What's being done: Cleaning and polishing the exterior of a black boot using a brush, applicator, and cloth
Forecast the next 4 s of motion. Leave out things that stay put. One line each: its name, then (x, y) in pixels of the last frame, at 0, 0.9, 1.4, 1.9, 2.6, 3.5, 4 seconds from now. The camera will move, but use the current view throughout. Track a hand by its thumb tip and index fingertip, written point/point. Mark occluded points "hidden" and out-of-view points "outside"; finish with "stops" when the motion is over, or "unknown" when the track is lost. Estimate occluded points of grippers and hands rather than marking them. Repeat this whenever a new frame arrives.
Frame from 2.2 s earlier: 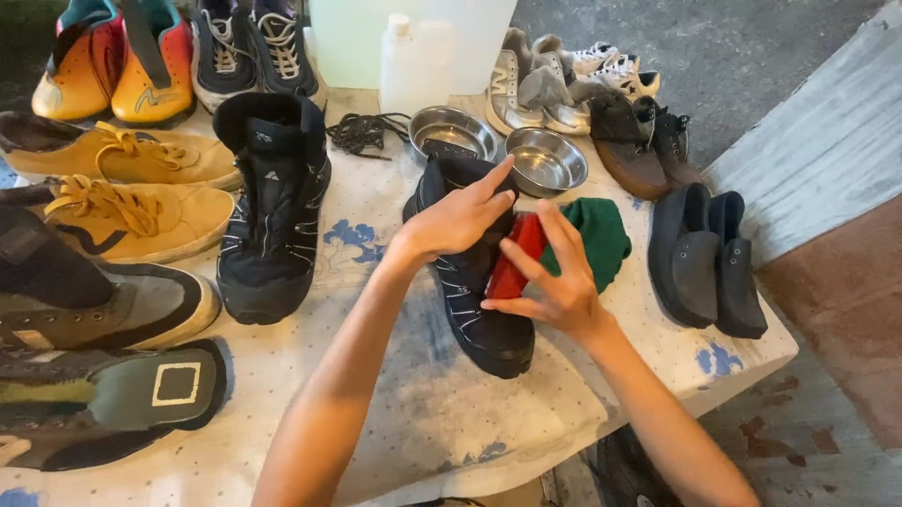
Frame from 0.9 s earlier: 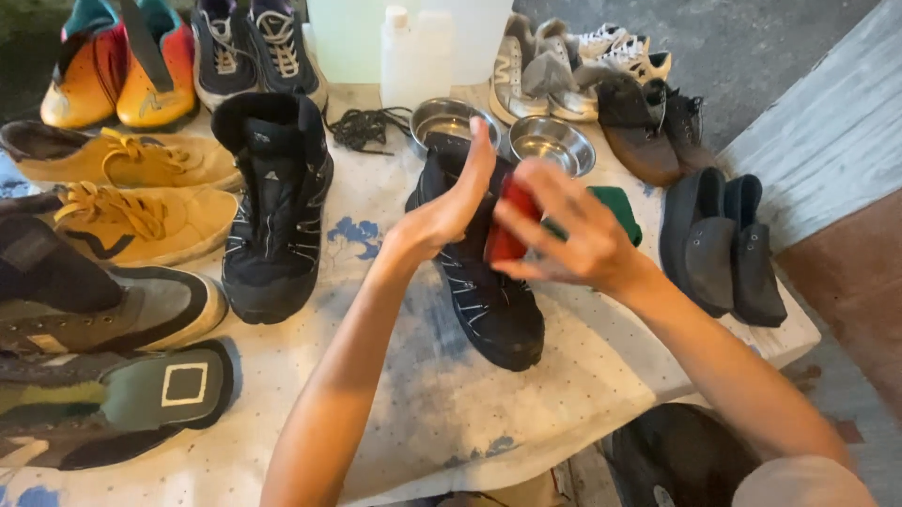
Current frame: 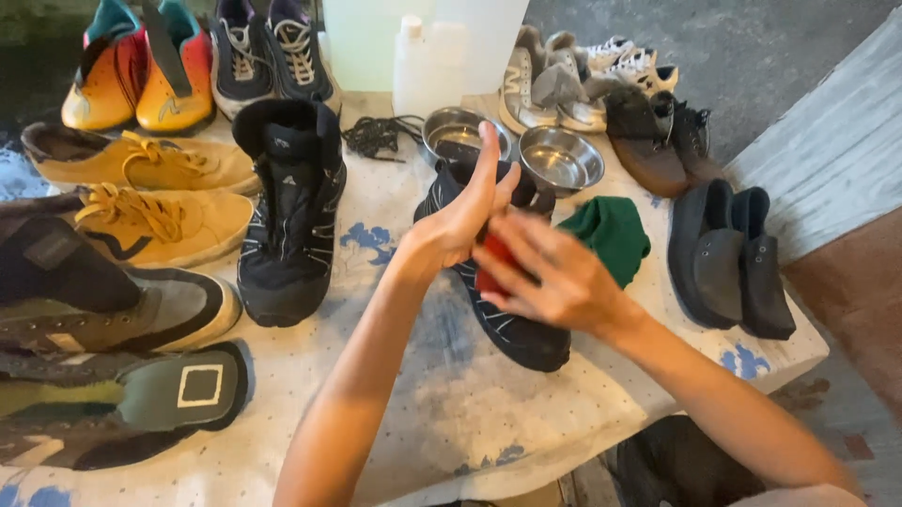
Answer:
black hiking boot: (493, 270) (497, 281) (490, 290) (492, 294) (487, 288) (481, 293) (476, 295)
red shoe brush: (498, 261) (540, 232) (536, 236) (531, 267) (531, 258) (536, 256) (528, 269)
left hand: (488, 114)/(525, 164) (497, 115)/(531, 158) (491, 119)/(531, 171) (492, 129)/(547, 170) (467, 137)/(538, 174) (461, 140)/(530, 180) (456, 126)/(532, 175)
right hand: (480, 289)/(474, 257) (520, 270)/(511, 252) (510, 283)/(518, 234) (509, 299)/(521, 247) (507, 298)/(521, 255) (520, 307)/(517, 260) (516, 296)/(518, 281)

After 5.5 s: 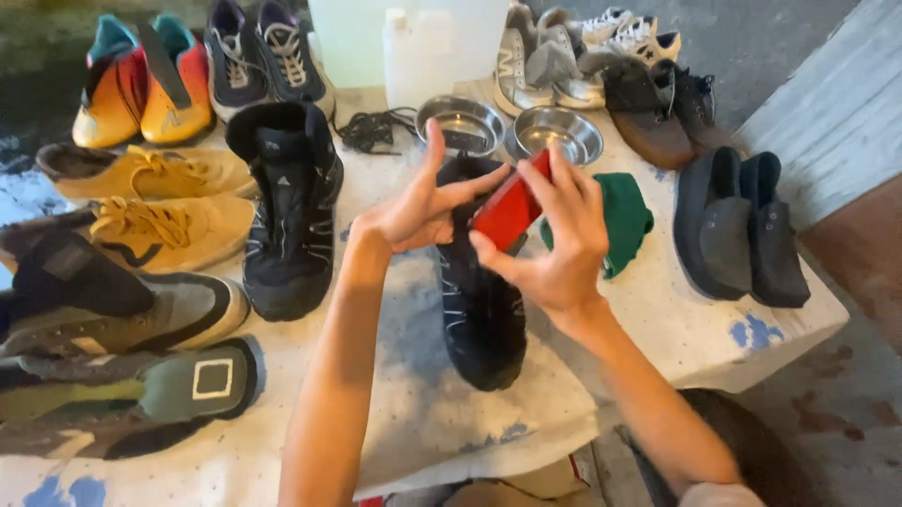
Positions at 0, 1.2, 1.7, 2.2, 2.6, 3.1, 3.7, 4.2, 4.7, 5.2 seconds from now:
black hiking boot: (478, 279) (494, 305) (494, 303) (492, 308) (502, 303) (503, 301) (512, 294) (519, 295) (510, 286) (502, 300)
red shoe brush: (510, 206) (499, 254) (501, 267) (502, 253) (520, 269) (530, 272) (566, 244) (551, 231) (559, 202) (525, 262)
left hand: (427, 126)/(516, 178) (368, 220)/(487, 186) (365, 229)/(478, 192) (364, 234)/(478, 184) (398, 247)/(468, 196) (412, 238)/(476, 181) (402, 235)/(477, 178) (414, 244)/(482, 183) (428, 226)/(475, 173) (402, 286)/(430, 213)
right hand: (462, 250)/(506, 181) (463, 264)/(517, 210) (461, 274)/(518, 223) (458, 277)/(519, 226) (488, 285)/(537, 218) (502, 283)/(549, 221) (519, 310)/(560, 229) (510, 278)/(554, 206) (517, 230)/(550, 175) (475, 293)/(532, 243)

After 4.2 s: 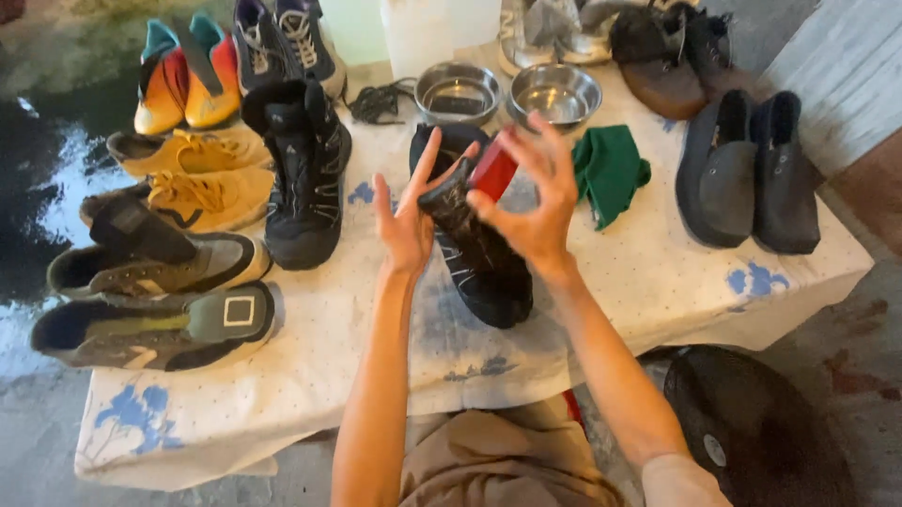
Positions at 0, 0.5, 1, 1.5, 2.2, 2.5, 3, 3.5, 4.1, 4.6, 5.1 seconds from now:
black hiking boot: (474, 230) (468, 224) (457, 233) (448, 236) (452, 232) (455, 236) (458, 235) (459, 233) (461, 226) (472, 228) (473, 231)
red shoe brush: (495, 169) (503, 143) (470, 197) (477, 176) (488, 169) (471, 170) (488, 159) (487, 173) (494, 204) (504, 201) (501, 200)
left hand: (371, 184)/(439, 131) (384, 168)/(437, 123) (361, 219)/(395, 161) (344, 228)/(389, 161) (342, 218)/(378, 158) (340, 214)/(380, 157) (338, 164)/(398, 117) (308, 162)/(399, 117) (463, 141)/(441, 102) (429, 125)/(462, 117) (424, 158)/(438, 123)
right hand: (461, 213)/(496, 146) (468, 170)/(493, 118) (430, 227)/(472, 178) (425, 189)/(468, 151) (449, 188)/(488, 156) (436, 189)/(469, 146) (456, 207)/(466, 157) (448, 213)/(458, 168) (471, 247)/(488, 192) (479, 241)/(499, 182) (479, 229)/(497, 167)

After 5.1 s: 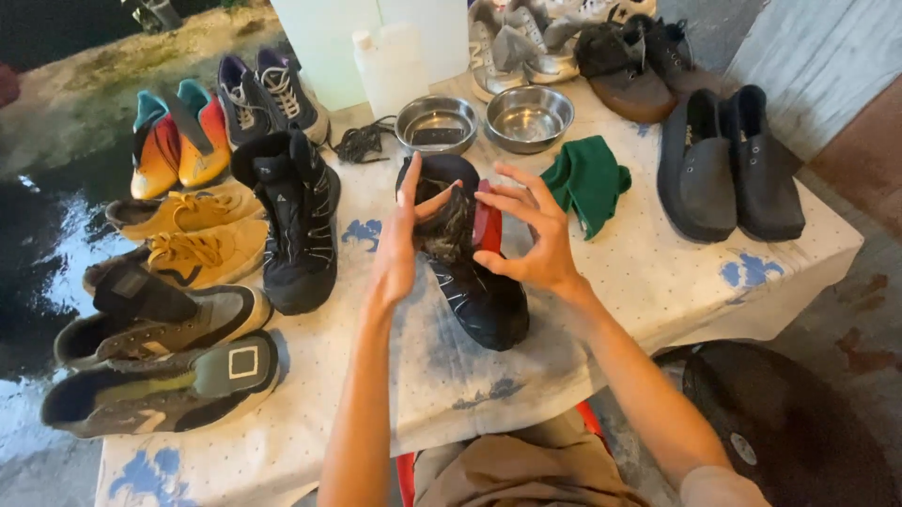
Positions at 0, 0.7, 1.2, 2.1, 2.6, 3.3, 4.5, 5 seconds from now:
red shoe brush: (486, 223) (488, 231) (508, 258) (494, 236) (488, 222) (504, 241) (474, 263) (478, 265)
left hand: (407, 193)/(418, 157) (450, 218)/(413, 155) (442, 199)/(434, 155) (393, 168)/(447, 160) (374, 166)/(444, 161) (408, 143)/(444, 161) (420, 138)/(458, 161) (415, 137)/(442, 141)
right hand: (469, 253)/(479, 191) (476, 233)/(490, 205) (487, 303)/(503, 216) (482, 271)/(491, 204) (465, 270)/(481, 194) (498, 277)/(493, 212) (464, 299)/(466, 227) (456, 280)/(494, 224)

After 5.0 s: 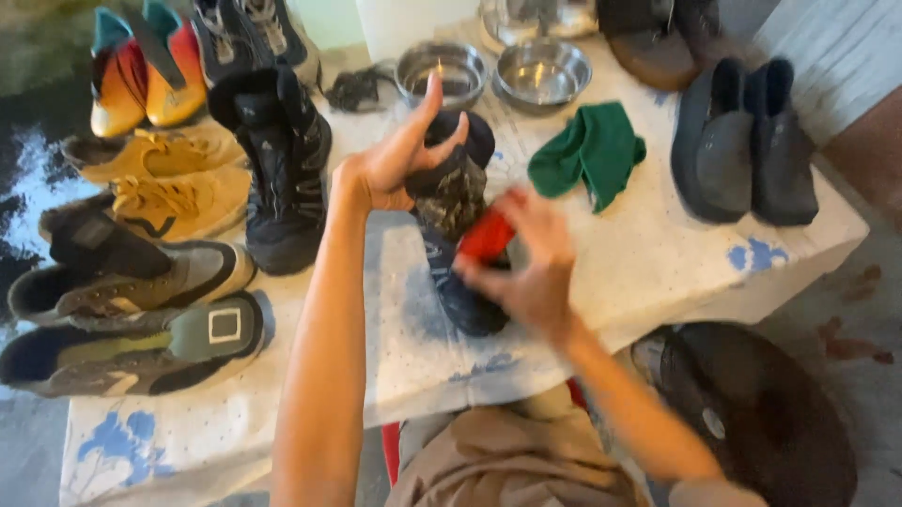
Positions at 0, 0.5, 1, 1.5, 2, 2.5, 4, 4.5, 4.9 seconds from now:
black hiking boot: (455, 225) (465, 217) (471, 213) (478, 208) (475, 204) (475, 206) (472, 211) (470, 214) (470, 220)
red shoe brush: (488, 235) (479, 250) (507, 240) (516, 225) (526, 213) (528, 208) (533, 211) (525, 224) (510, 217)
left hand: (430, 81)/(453, 92) (427, 73)/(454, 89) (449, 85)/(481, 102) (495, 141)/(490, 95) (508, 128)/(488, 87) (484, 104)/(479, 100) (454, 73)/(480, 99) stops
right hand: (463, 251)/(507, 191) (457, 259)/(501, 217) (470, 260)/(521, 204) (477, 246)/(529, 192) (484, 243)/(536, 192) (495, 252)/(551, 163) (484, 245)/(551, 155) (482, 257)/(546, 165) (494, 261)/(534, 145)

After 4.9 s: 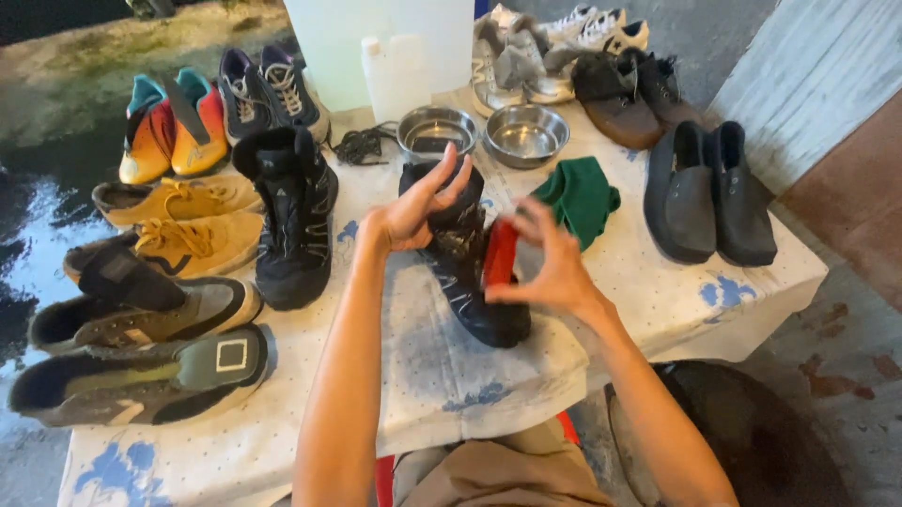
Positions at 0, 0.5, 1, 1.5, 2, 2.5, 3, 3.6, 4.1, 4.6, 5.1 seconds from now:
black hiking boot: (462, 256) (463, 258) (455, 263) (463, 268) (456, 264) (461, 255) (460, 254) (465, 282) (459, 265) (465, 262) (466, 260)
red shoe brush: (499, 256) (497, 236) (484, 249) (492, 228) (489, 262) (507, 264) (515, 282) (554, 260) (510, 237) (515, 240) (516, 229)
left hand: (446, 133)/(470, 156) (435, 135)/(468, 159) (417, 143)/(455, 172) (429, 139)/(464, 172) (429, 139)/(465, 169) (491, 238)/(466, 143) (486, 224)/(491, 148) (506, 228)/(524, 188) (498, 212)/(475, 142) (495, 209)/(488, 147) (472, 183)/(462, 140)
right hand: (485, 295)/(519, 194) (486, 285)/(504, 184) (481, 292)/(481, 200) (481, 280)/(489, 186) (488, 302)/(481, 211) (497, 295)/(495, 254) (486, 313)/(539, 250) (520, 291)/(587, 238) (487, 239)/(514, 214) (497, 252)/(515, 211) (496, 240)/(515, 202)

